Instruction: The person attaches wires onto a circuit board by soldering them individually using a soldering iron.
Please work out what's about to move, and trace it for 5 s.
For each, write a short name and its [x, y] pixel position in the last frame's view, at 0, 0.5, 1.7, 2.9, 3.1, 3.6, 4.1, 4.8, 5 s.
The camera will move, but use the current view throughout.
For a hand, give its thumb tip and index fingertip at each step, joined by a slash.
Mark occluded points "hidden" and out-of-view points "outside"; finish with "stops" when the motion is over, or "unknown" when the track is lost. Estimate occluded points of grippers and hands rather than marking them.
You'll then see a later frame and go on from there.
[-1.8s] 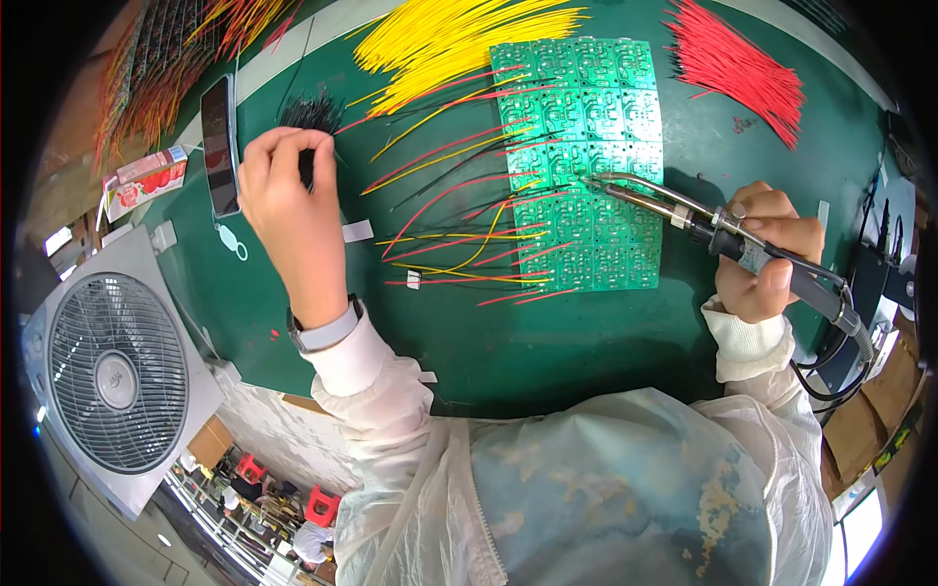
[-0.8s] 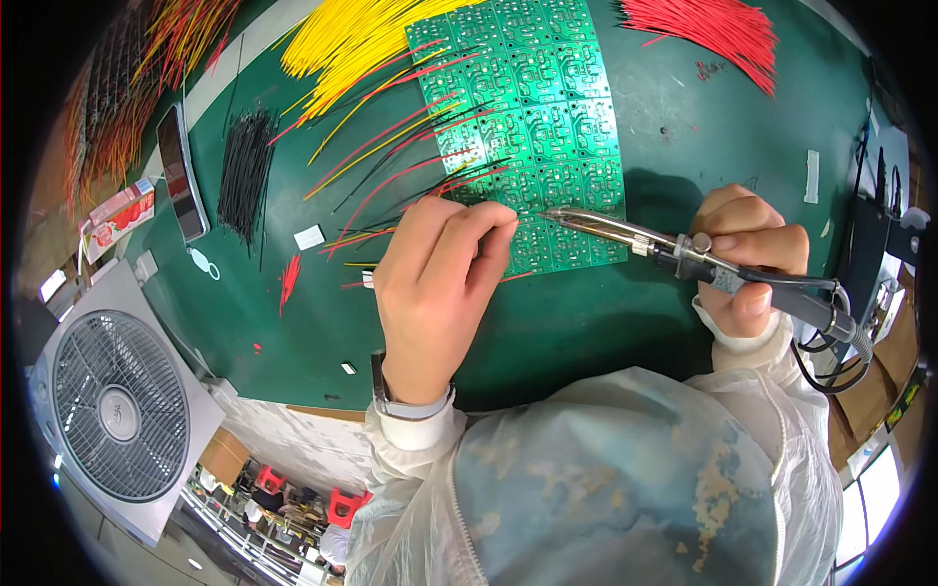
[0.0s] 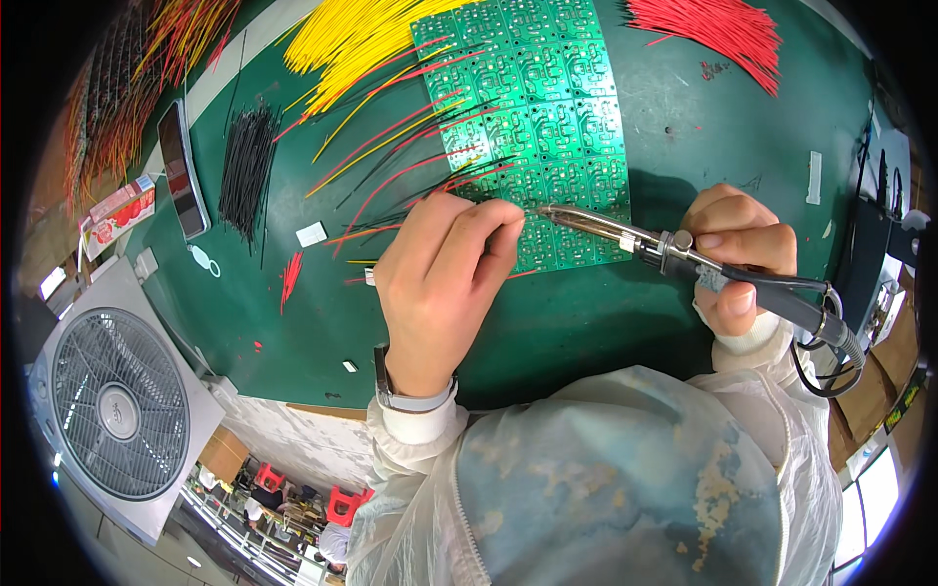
soldering iron with solder feed tube: [686, 262] [684, 264] [679, 289] [752, 173] [751, 142] [697, 97] [690, 144] [725, 175] [713, 209]
green circuit board panel: [532, 133] [532, 133] [532, 133] [534, 130] [527, 101] [522, 91] stops
thin black wire: [402, 218] [402, 218] hidden [405, 195] [405, 195] [405, 195] [405, 195] hidden hidden
right hand: [713, 309]/[712, 244] [711, 311]/[710, 243] [696, 337]/[706, 271] [828, 224]/[791, 156] [827, 210]/[789, 128] [742, 186]/[737, 90] [733, 227]/[720, 124] [765, 224]/[758, 158] [732, 254]/[747, 190]

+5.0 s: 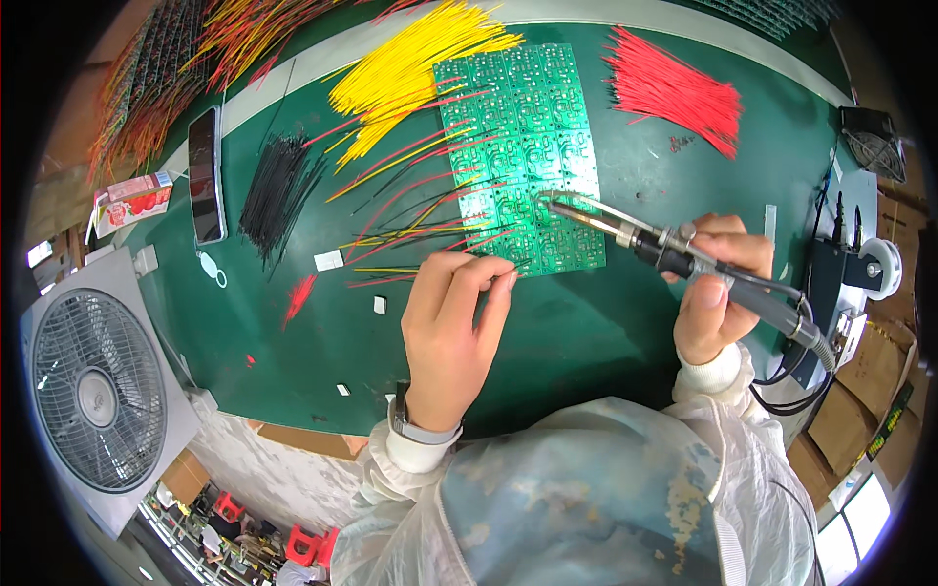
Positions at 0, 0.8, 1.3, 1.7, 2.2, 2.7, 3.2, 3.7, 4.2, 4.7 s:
soldering iron with solder feed tube: [671, 255] [668, 331] [656, 309] [652, 310] [649, 313] [640, 327] [656, 321] [687, 258] [666, 81] [657, 92]
green circuit board panel: [525, 158] [525, 158] [525, 158] [525, 158] [525, 158] [525, 158] [525, 158] [525, 158] [522, 167] [519, 222]
left hand: [506, 278]/[500, 267] [503, 281]/[500, 272] [504, 277]/[502, 268] [503, 277]/[503, 269] [503, 276]/[504, 269] [500, 280]/[501, 271] [502, 281]/[501, 273] [508, 279]/[505, 270] [509, 288]/[504, 281] [512, 337]/[505, 321]
right hand: [686, 288]/[700, 239] [653, 359]/[682, 320] [655, 330]/[677, 292] [647, 332]/[670, 297] [644, 334]/[667, 298] [625, 343]/[658, 318] [652, 341]/[679, 308] [720, 284]/[728, 236] [687, 98]/[699, 82] [652, 110]/[686, 88]

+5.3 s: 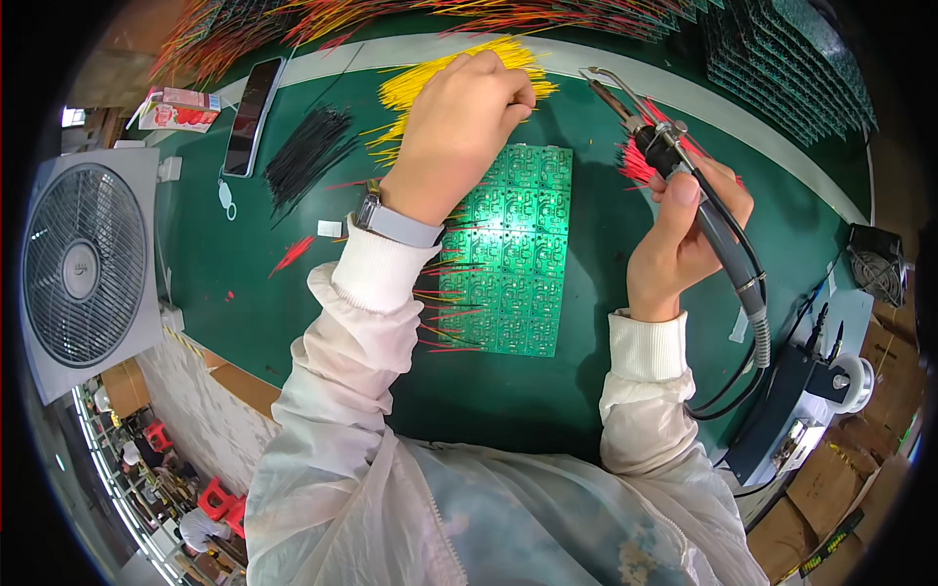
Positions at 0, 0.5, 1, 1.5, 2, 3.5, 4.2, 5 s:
soldering iron with solder feed tube: [664, 155] [670, 151] [664, 152] [625, 210] [604, 233] [590, 243] stops
thin yellow wire: hidden [508, 50] [437, 151] [449, 195] [460, 196] stops
left hand: [522, 109]/[518, 102] [515, 57]/[508, 43] [452, 152]/[442, 140] [474, 194]/[468, 182] [473, 193]/[470, 185] [482, 199]/[477, 187] [473, 195]/[473, 183] [472, 195]/[474, 183]
right hand: [663, 169]/[689, 160] [682, 166]/[699, 157] [676, 166]/[695, 156] [642, 224]/[663, 203] [621, 255]/[646, 226] [593, 258]/[630, 236] [595, 255]/[631, 232] [601, 244]/[631, 229]

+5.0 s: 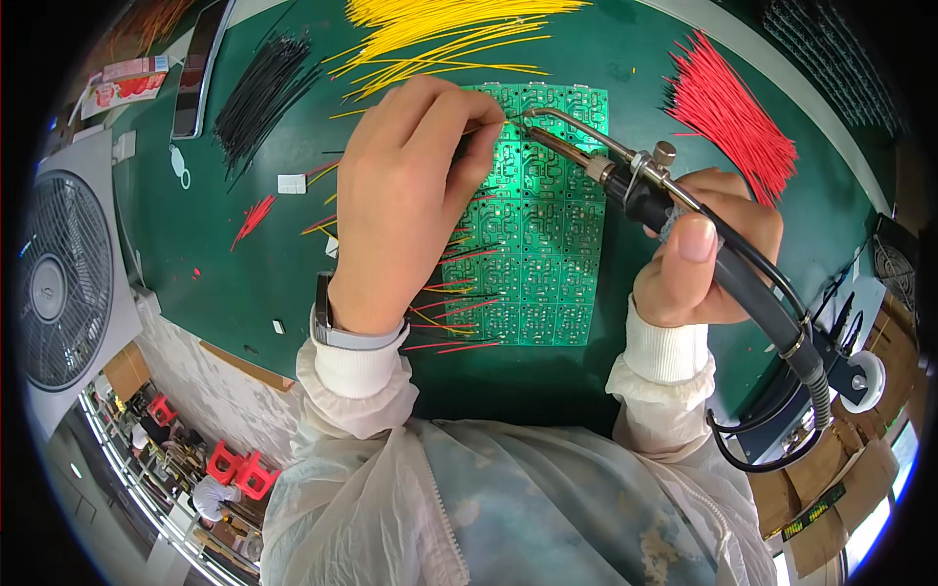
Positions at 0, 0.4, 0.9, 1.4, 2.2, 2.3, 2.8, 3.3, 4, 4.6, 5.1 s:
soldering iron with solder feed tube: [645, 201] [644, 199] [643, 200] [642, 197] [640, 201] [639, 200] [640, 199] [640, 200] [676, 192] stops
thin yellow wire: [462, 132] [464, 131] [461, 134] [457, 134] [455, 138] [455, 136] [455, 138] [455, 138] [458, 131] [436, 135] [436, 135]
left hand: [471, 129]/[475, 113] [471, 129]/[478, 113] [477, 131]/[485, 115] [477, 133]/[481, 114] [479, 133]/[483, 117] [481, 132]/[485, 116] [483, 133]/[483, 117] [482, 132]/[483, 116] [483, 128]/[484, 111] [507, 57]/[492, 42] [506, 51]/[502, 37]
right hand: [659, 211]/[691, 192] [659, 206]/[692, 194] [655, 208]/[691, 196] [657, 206]/[687, 188] [670, 219]/[688, 186] [667, 219]/[688, 186] [657, 206]/[684, 192] [662, 210]/[685, 190] [715, 193]/[719, 187] [714, 193]/[718, 187] [703, 196]/[709, 189]

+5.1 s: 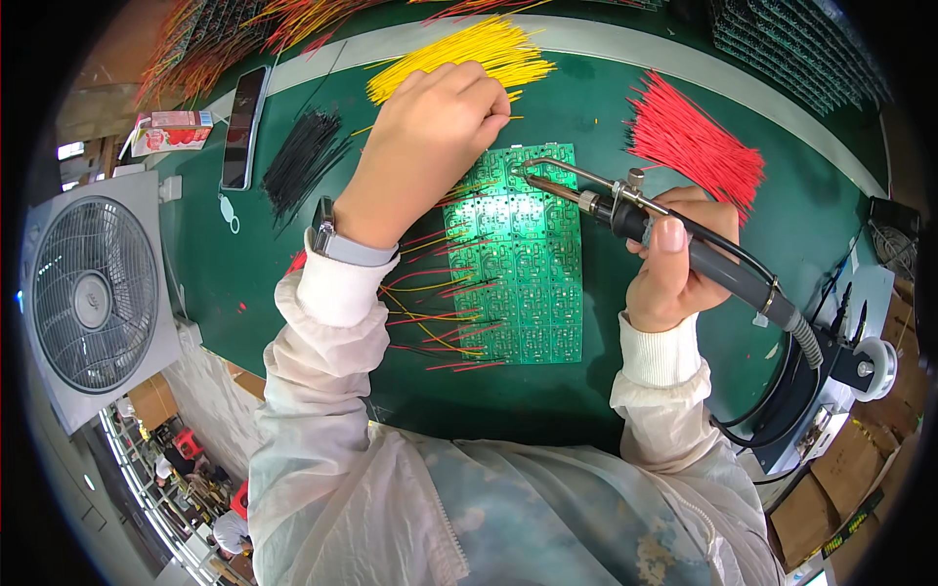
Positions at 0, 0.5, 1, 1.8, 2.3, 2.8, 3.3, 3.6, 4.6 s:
soldering iron with solder feed tube: [629, 220] [632, 224] [633, 250] [638, 276] [636, 276] [620, 281] [608, 287] [603, 288] [598, 297]
thin yellow wire: [511, 117] [405, 144] [471, 236] [467, 234] [474, 228] stops
left hand: [497, 118]/[491, 107] [421, 141]/[419, 131] [485, 240]/[485, 228] [483, 235]/[479, 226] [487, 234]/[483, 223] [484, 228]/[482, 221] [488, 234]/[487, 222] stops
right hand: [650, 216]/[664, 211] [666, 223]/[674, 213] [670, 258]/[675, 237] [665, 291]/[685, 252] [662, 290]/[683, 252] [644, 310]/[665, 257] [617, 312]/[657, 267] [607, 317]/[652, 275] [600, 328]/[646, 286]

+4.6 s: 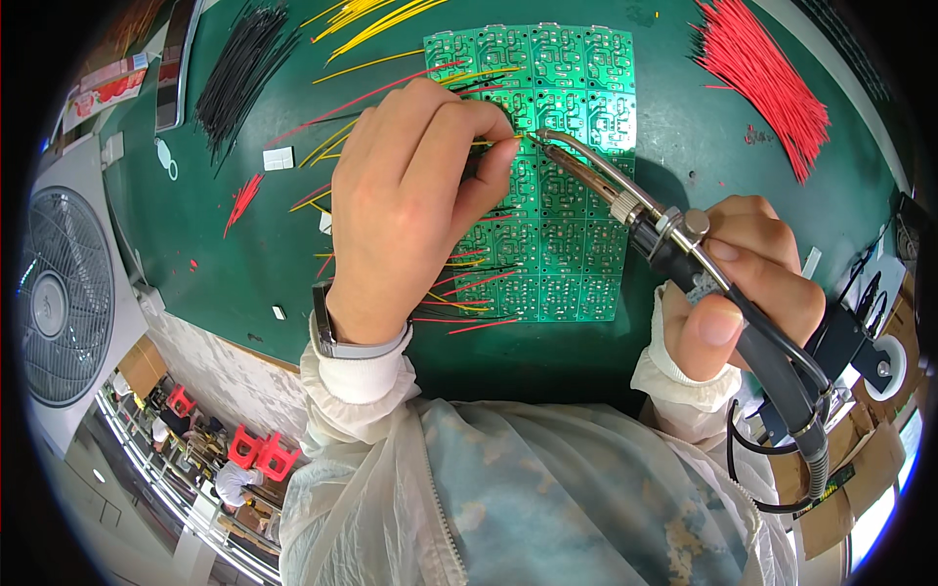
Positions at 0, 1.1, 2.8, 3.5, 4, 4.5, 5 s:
soldering iron with solder feed tube: [671, 256] [678, 250] [678, 246] [728, 233] [749, 207] [753, 197] [738, 184]
thin yellow wire: [476, 144] [479, 145] hidden [488, 144] [399, 137] stops
thin yellow wire: [366, 63] [366, 63] [366, 63] [366, 63] [366, 63] [366, 63] [411, 43]
right hand: [674, 304]/[735, 251] [672, 294]/[739, 241] [681, 298]/[741, 244] [783, 284]/[780, 217] [803, 235]/[781, 209] [817, 213]/[790, 189] [792, 200]/[769, 175]

